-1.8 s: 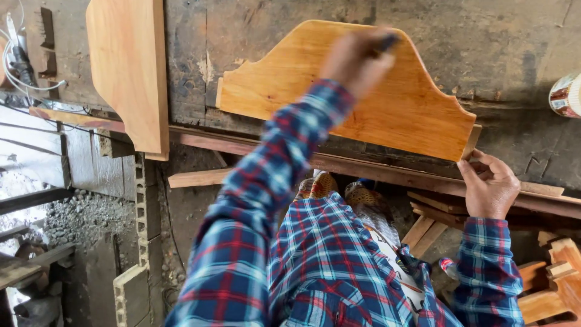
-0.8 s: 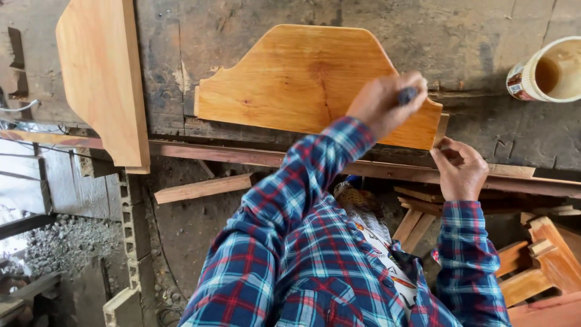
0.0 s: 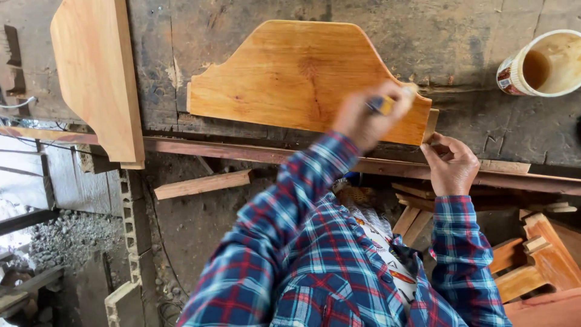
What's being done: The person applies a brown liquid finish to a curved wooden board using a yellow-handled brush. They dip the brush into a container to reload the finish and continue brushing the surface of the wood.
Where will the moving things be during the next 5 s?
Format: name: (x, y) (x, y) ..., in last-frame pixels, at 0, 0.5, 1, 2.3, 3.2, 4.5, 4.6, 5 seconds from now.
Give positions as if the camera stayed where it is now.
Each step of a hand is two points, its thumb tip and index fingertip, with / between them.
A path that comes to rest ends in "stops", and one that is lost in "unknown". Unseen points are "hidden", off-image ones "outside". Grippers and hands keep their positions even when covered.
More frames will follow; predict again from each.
curved wooden board: (309, 84) (309, 90) (299, 91) (304, 86) (290, 115) (302, 120) stops
yellow-handled paintbrush: (390, 102) (189, 102) (319, 125) (203, 104) (319, 110) (313, 94) (330, 112) (325, 152)
left hand: (401, 100)/(401, 101) (199, 92)/(199, 95) (327, 124)/(324, 119) (193, 99)/(203, 100) (328, 109)/(323, 101) (316, 82)/(319, 81) (350, 111)/(344, 107) (329, 146)/(329, 149)
right hand: (424, 144)/(432, 138) (423, 144)/(433, 135) (437, 121)/(439, 122) (439, 117)/(437, 107) (403, 175)/(395, 182) (389, 187)/(385, 190) (395, 187)/(396, 192) (488, 119)/(569, 112)

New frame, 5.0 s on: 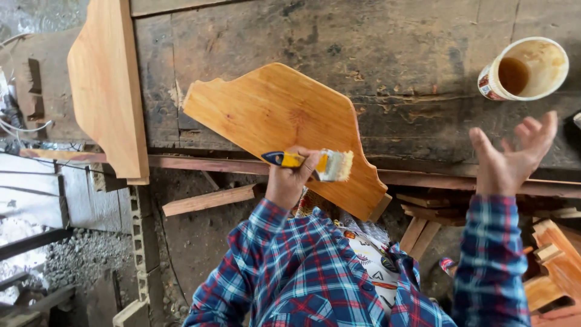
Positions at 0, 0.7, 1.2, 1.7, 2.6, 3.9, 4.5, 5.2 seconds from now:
curved wooden board: (290, 134) (290, 134) (290, 134) (290, 134) (300, 137) (290, 137) (275, 131) (264, 130)
yellow-handled paintbrush: (313, 163) (297, 175) (283, 165) (359, 177) (317, 78) (283, 65) (221, 82) (183, 118)
white plastic cup of finish: (525, 70) (527, 61) (523, 68) (514, 76) stops
left hand: (316, 156)/(318, 160) (299, 169)/(303, 170) (286, 159)/(288, 157) (372, 175)/(366, 170) (331, 78)/(326, 91) (285, 55)/(285, 57) (216, 73)/(220, 75) (169, 111)/(179, 115)
right hand: (473, 125)/(551, 114) (485, 67)/(557, 68) (471, 88)/(562, 82) (407, 205)/(398, 203) (404, 190)/(392, 202) (400, 188)/(391, 199) (400, 179)/(384, 189) (409, 171)/(387, 171)

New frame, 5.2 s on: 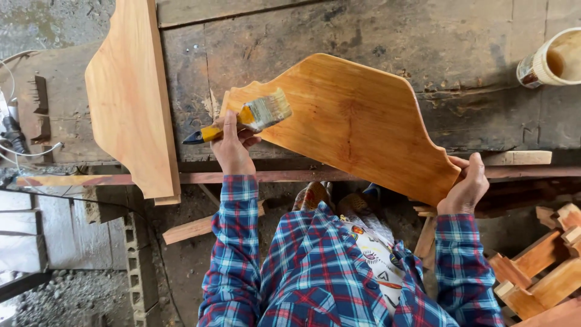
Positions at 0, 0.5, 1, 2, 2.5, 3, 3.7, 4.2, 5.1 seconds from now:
curved wooden board: (343, 123) (347, 104) (351, 97) (338, 122) (349, 118) (365, 120) (366, 122) stops
yellow-handled paintbrush: (241, 120) (250, 108) (320, 27) (305, 71) (470, 127) (485, 121) (516, 108) (530, 91) outside
left hand: (229, 113)/(236, 118) (221, 106)/(239, 101) (326, 20)/(324, 33) (299, 64)/(309, 66) (483, 125)/(482, 116) (496, 116)/(503, 120) (522, 106)/(528, 112) (543, 87)/(537, 86) outside
right hand: (477, 156)/(450, 160) (484, 120)/(463, 122) (480, 96)/(463, 105) (449, 109)/(439, 101) (470, 119)/(458, 107) (481, 118)/(464, 113) (482, 118)/(470, 112) (481, 119)/(476, 102) (533, 73)/outside

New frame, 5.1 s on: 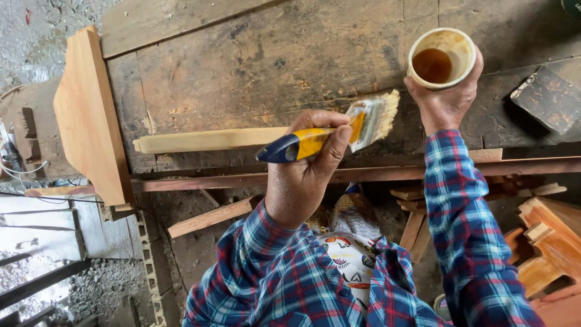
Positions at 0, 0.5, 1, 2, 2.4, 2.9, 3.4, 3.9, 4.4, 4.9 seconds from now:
yellow-handled paintbrush: (334, 134) (391, 177) (395, 211) (384, 213) (358, 210) (348, 201) (404, 230) (420, 244) (399, 219) (367, 199)
white plastic cup of finish: (441, 60) (416, 146) (405, 195) (386, 197) (374, 189) (380, 197) (415, 213) (416, 212) (423, 219) (402, 200)
left hand: (343, 131)/(345, 123) (408, 178)/(405, 172) (402, 222)/(402, 206) (390, 217)/(390, 201) (370, 221)/(369, 206) (368, 200)/(369, 200) (423, 239)/(421, 235) (413, 241)/(424, 234) (419, 220)/(421, 222) (379, 192)/(380, 196)
right hand: (406, 78)/(470, 46) (394, 154)/(443, 134) (385, 205)/(422, 185) (379, 208)/(397, 190) (363, 201)/(385, 180) (361, 199)/(396, 184) (391, 220)/(445, 207) (411, 226)/(449, 215) (394, 214)/(453, 214) (375, 200)/(430, 191)

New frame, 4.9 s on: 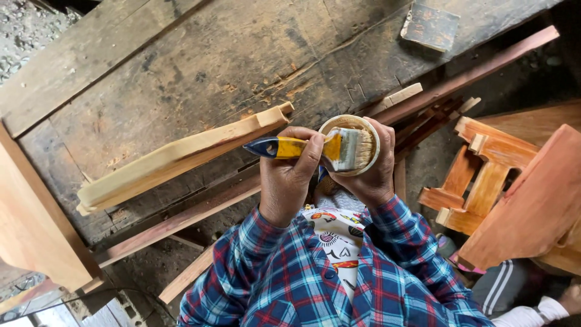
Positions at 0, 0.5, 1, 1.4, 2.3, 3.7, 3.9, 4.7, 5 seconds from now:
yellow-handled paintbrush: (313, 148) (313, 156) (371, 161) (334, 139) (325, 166) (133, 185) (102, 206) (30, 222) (148, 160)
white plastic cup of finish: (350, 145) (350, 148) (345, 134) (365, 145) (348, 116) outside outside stops
left hand: (320, 137)/(323, 140) (327, 145)/(328, 147) (358, 154)/(360, 142) (356, 148)/(351, 135) (341, 172)/(337, 163) (105, 210)/(108, 200) (71, 228)/(81, 217) (22, 210)/(39, 212) (152, 150)/(153, 155)
right hand: (328, 157)/(365, 124) (331, 166)/(364, 127) (341, 165)/(365, 134) (348, 156)/(376, 123) (329, 138)/(364, 95) (329, 16)/outside (335, 29)/outside (287, 110)/(285, 99) (303, 114)/(298, 101)

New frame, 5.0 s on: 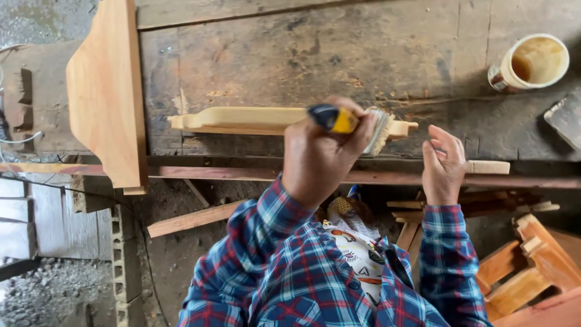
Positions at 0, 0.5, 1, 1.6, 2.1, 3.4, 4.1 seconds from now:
yellow-handled paintbrush: (354, 124) (418, 110) (433, 114) (429, 117) (405, 115) (409, 116) (394, 115)
left hand: (369, 117)/(360, 121) (433, 109)/(422, 111) (447, 108)/(440, 109) (436, 108)/(431, 113) (417, 108)/(412, 112) (417, 109)/(408, 116) (405, 104)/(397, 114)
right hand: (429, 143)/(429, 130) (419, 136)/(422, 124) (412, 136)/(414, 122) stops

